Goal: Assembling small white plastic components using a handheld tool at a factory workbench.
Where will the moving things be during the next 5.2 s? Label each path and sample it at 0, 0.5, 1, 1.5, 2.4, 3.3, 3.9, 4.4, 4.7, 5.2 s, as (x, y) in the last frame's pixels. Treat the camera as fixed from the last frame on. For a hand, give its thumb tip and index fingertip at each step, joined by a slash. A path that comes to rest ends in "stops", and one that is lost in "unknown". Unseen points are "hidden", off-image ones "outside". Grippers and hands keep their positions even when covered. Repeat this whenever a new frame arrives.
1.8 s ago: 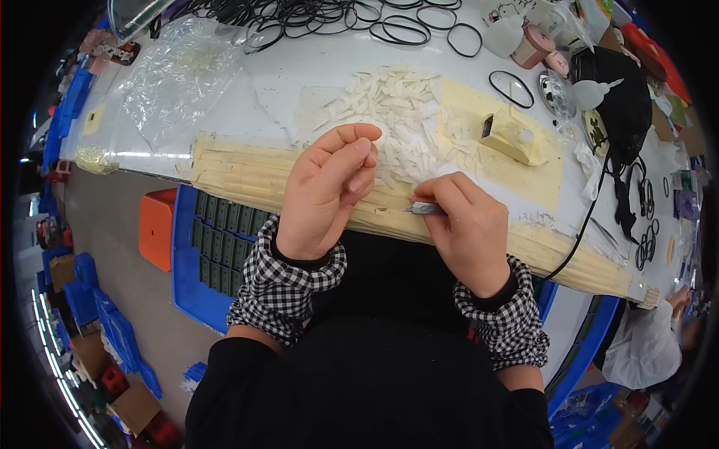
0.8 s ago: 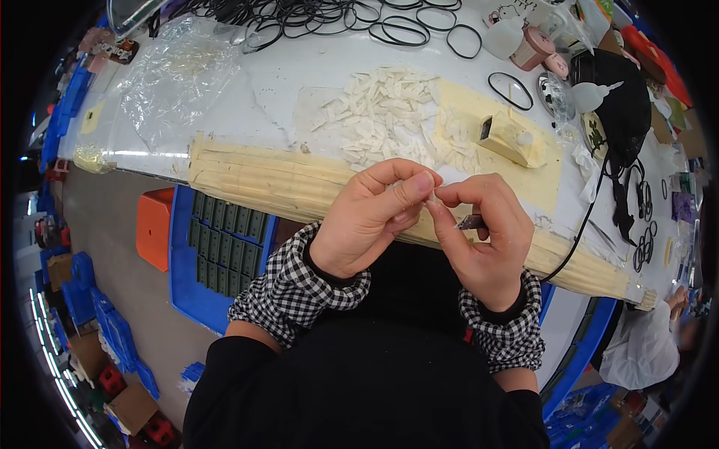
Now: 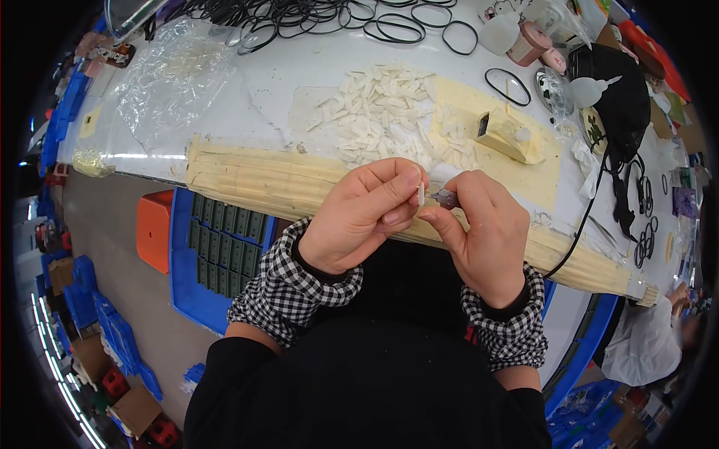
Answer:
small metal craft knife: (445, 198) (444, 200) (441, 204) (441, 205) (443, 207) (458, 234) (467, 231) (480, 219) (433, 206) (473, 215)
small white plastic piece: (421, 194) (422, 202) (418, 203) (419, 206) hidden (419, 196) (423, 191) (405, 174) (366, 157) (433, 188)
right hand: (415, 210)/(455, 202) (418, 212)/(454, 204) (415, 215)/(453, 209) (415, 219)/(452, 211) (416, 225)/(451, 209) (428, 208)/(436, 195) (433, 202)/(439, 192) (449, 192)/(454, 182) (431, 210)/(436, 201) (444, 199)/(452, 191)

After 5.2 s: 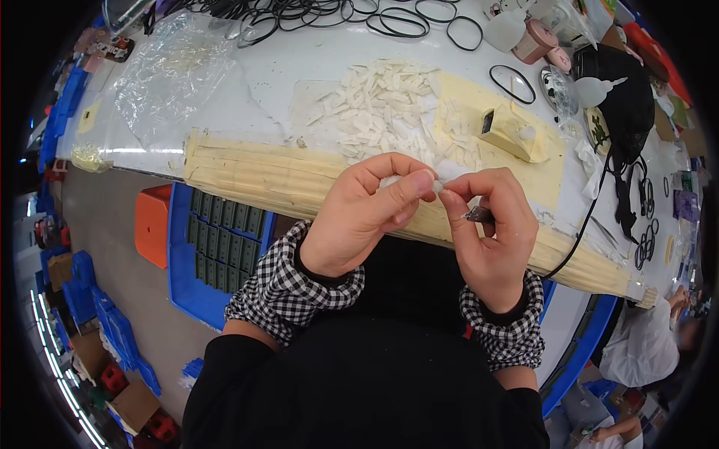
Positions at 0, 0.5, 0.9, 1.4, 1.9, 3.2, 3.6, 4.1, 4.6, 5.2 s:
small metal craft knife: (479, 214) (477, 236) (472, 214) (449, 208) (447, 208) (445, 210) (444, 208) (470, 195) (444, 187) (482, 191)
handful of small white plastic pieces: (389, 182) hidden hidden hidden hidden (385, 192) (381, 192) (369, 187) (350, 173) (392, 181)
small white plastic piece: (438, 186) (434, 195) (426, 199) (426, 209) hidden (423, 212) (421, 212) (412, 194) hidden hidden
left hand: (413, 173)/(429, 181) (417, 168)/(431, 189) (415, 170)/(427, 194) (421, 173)/(425, 205) unknown
right hand: (449, 197)/(458, 189) (438, 206)/(451, 200) (427, 218)/(450, 199) (418, 221)/(458, 211) (419, 219)/(457, 213) (419, 223)/(457, 210) (420, 220)/(456, 209) (449, 197)/(465, 190) (449, 194)/(446, 177) (448, 184)/(456, 175)

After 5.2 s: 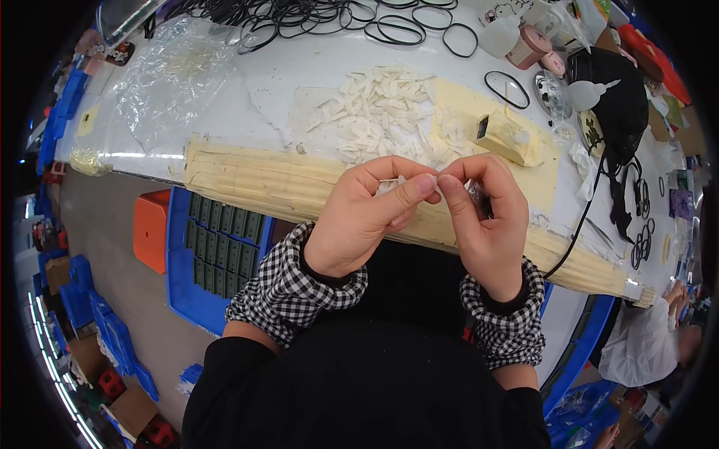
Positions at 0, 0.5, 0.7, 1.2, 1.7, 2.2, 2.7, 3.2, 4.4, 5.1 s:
small metal craft knife: (476, 194) (455, 194) (448, 198) (443, 203) (443, 205) (469, 184) (438, 179) (450, 242) (441, 209) (442, 212)
handful of small white plastic pieces: (389, 186) (386, 188) (385, 188) (382, 190) (383, 193) (361, 190) (355, 184) hidden (386, 188) hidden
small white plastic piece: (437, 183) (424, 185) (426, 198) (422, 205) (421, 212) hidden hidden hidden hidden hidden
small white plastic piece: hidden hidden hidden hidden hidden hidden hidden (425, 187) (422, 208) (423, 215)
left hand: (420, 176)/(433, 182) (410, 166)/(419, 183) (414, 180)/(422, 196) (414, 183)/(415, 202) (416, 186)/(414, 205) (364, 157)/(382, 177) (364, 147)/(380, 156) (410, 170)/(423, 180) (415, 181)/(418, 197) (415, 188)/(418, 207)
right hand: (444, 189)/(451, 179) (426, 209)/(448, 194) (418, 211)/(455, 203) (418, 217)/(450, 208) (417, 220)/(448, 209) (449, 189)/(465, 180) (434, 182)/(441, 172) (429, 203)/(439, 197) (415, 223)/(449, 211) (415, 228)/(450, 218)

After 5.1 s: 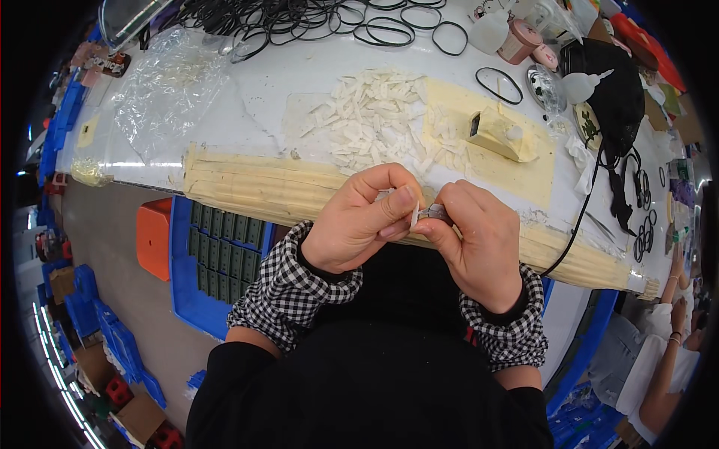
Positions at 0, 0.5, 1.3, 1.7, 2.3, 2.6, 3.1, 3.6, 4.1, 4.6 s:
small metal craft knife: (435, 211) (435, 212) (436, 210) (433, 216) (453, 202) (419, 195) (416, 180) (399, 193) (405, 215) (433, 193)
small white plastic piece: (415, 214) (414, 214) (415, 216) (412, 217) (400, 193) hidden hidden hidden hidden hidden
small white plastic piece: hidden hidden hidden hidden hidden hidden hidden hidden (389, 178) (411, 190)
left hand: (406, 189)/(410, 207) (406, 189)/(410, 205) (405, 189)/(408, 206) (405, 190)/(408, 206) (389, 173)/(383, 191) (338, 153)/(354, 165) (358, 161)/(375, 155) (351, 152)/(364, 168) (360, 160)/(375, 175) (403, 168)/(410, 193)
right hand: (408, 228)/(444, 217) (408, 230)/(447, 216) (407, 230)/(446, 216) (408, 231)/(444, 219) (442, 203)/(447, 195) (418, 202)/(424, 190) (417, 193)/(426, 178) (406, 195)/(413, 183) (401, 204)/(425, 193) (413, 201)/(448, 200)

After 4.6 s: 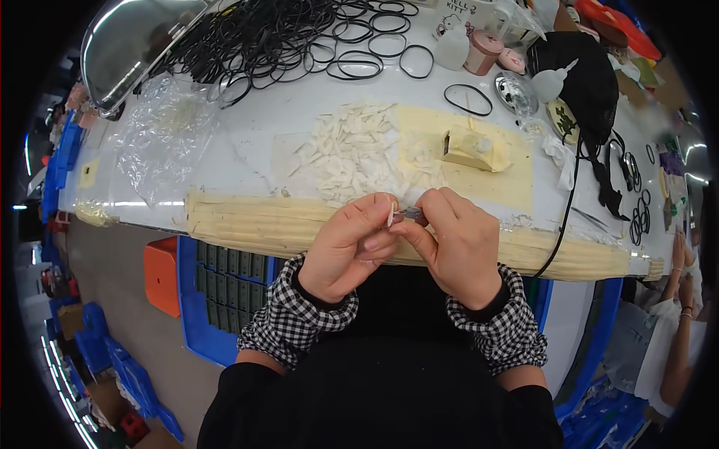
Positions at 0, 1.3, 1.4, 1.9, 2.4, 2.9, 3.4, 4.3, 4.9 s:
small metal craft knife: (412, 214) (410, 222) (411, 222) (411, 224) (411, 228) (411, 226) (416, 232) (426, 226) (423, 232)
small white plastic piece: (391, 214) (394, 225) (393, 226) (393, 226) (394, 227) (394, 227) (394, 228) (399, 223) (390, 233)
left hand: (381, 195)/(391, 217) (380, 203)/(400, 213) (380, 204)/(400, 214) (381, 203)/(390, 225) (382, 203)/(392, 225) (383, 206)/(394, 227) (383, 207)/(390, 228) (384, 215)/(393, 220) (378, 211)/(389, 230)
right hand: (394, 224)/(428, 218) (392, 233)/(425, 226) (393, 235)/(425, 227) (392, 237)/(425, 227) (392, 239)/(424, 229) (392, 240)/(422, 229) (395, 243)/(425, 234) (403, 235)/(411, 229) (396, 252)/(425, 232)

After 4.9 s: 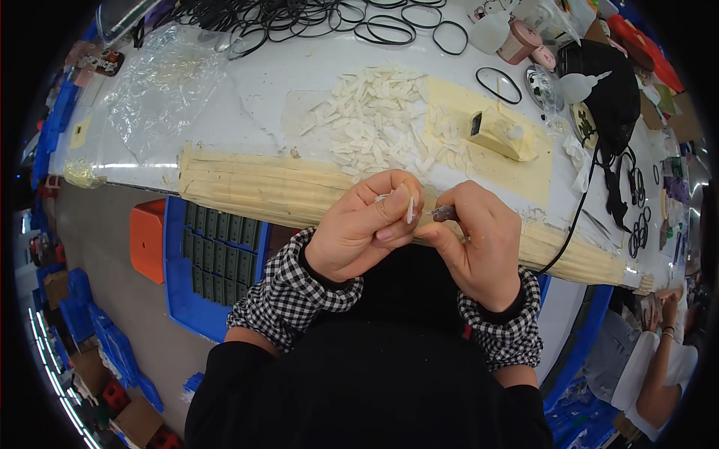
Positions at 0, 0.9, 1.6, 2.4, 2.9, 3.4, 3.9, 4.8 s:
small metal craft knife: (444, 213) (443, 218) (390, 200) hidden hidden (451, 189) (440, 190) (437, 192)
handful of small white plastic pieces: (377, 199) (377, 199) (288, 185) (388, 178) (384, 181) hidden hidden hidden
small white plastic piece: hidden hidden hidden (442, 177) (438, 182) (415, 184) (418, 193) (417, 194)
left hand: (399, 184)/(409, 206) (397, 187)/(405, 206) (274, 148)/(293, 156) (418, 170)/(437, 171) (417, 173)/(437, 179) (403, 162)/(416, 179) (404, 169)/(418, 182) (402, 170)/(415, 184)
right hand: (413, 231)/(444, 213) (414, 233)/(430, 227) (405, 189)/(391, 167) (438, 186)/(459, 183) (442, 190)/(453, 194) (415, 214)/(445, 192) (412, 202)/(452, 196) (413, 203)/(452, 195)

